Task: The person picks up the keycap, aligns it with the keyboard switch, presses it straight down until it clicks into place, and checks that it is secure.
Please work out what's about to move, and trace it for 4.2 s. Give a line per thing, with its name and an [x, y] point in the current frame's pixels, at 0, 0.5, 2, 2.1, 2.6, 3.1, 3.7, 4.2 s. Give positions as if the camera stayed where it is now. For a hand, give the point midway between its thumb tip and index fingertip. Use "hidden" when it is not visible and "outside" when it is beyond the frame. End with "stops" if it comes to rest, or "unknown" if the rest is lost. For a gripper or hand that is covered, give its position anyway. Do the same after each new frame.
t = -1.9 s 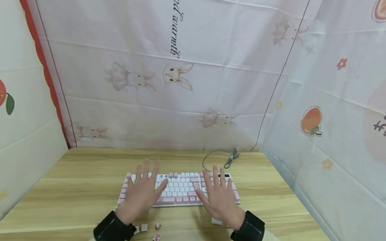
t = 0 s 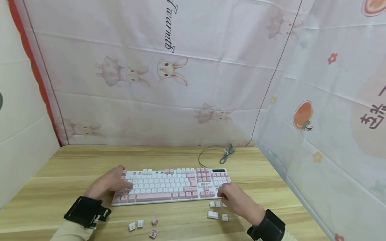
small white keycap: [212, 204] [212, 204] [213, 198] [213, 198] [216, 189] [219, 187] stops
right hand: [217, 199] [212, 201] [208, 199] [208, 198] [212, 190] [215, 188] stops

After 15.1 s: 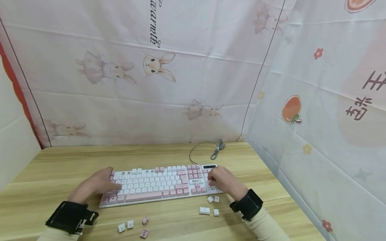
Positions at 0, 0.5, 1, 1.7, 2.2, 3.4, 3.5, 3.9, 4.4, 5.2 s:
small white keycap: [210, 199] [210, 199] [210, 199] [210, 199] [210, 199] [209, 190] [209, 188] [212, 182] stops
right hand: [206, 183] [208, 185] [209, 193] [206, 199] [206, 201] [206, 191] [206, 189] [207, 183] stops

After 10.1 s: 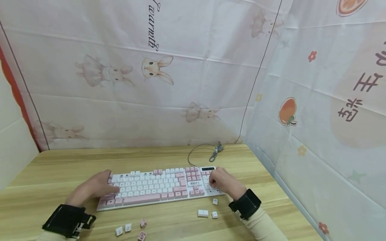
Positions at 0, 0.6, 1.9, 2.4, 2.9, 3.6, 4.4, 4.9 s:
small white keycap: [215, 202] [215, 202] [214, 201] [214, 200] [215, 200] [215, 197] [213, 182] [213, 181]
right hand: [209, 185] [213, 185] [210, 201] [210, 202] [211, 202] [212, 198] [208, 184] [208, 184]

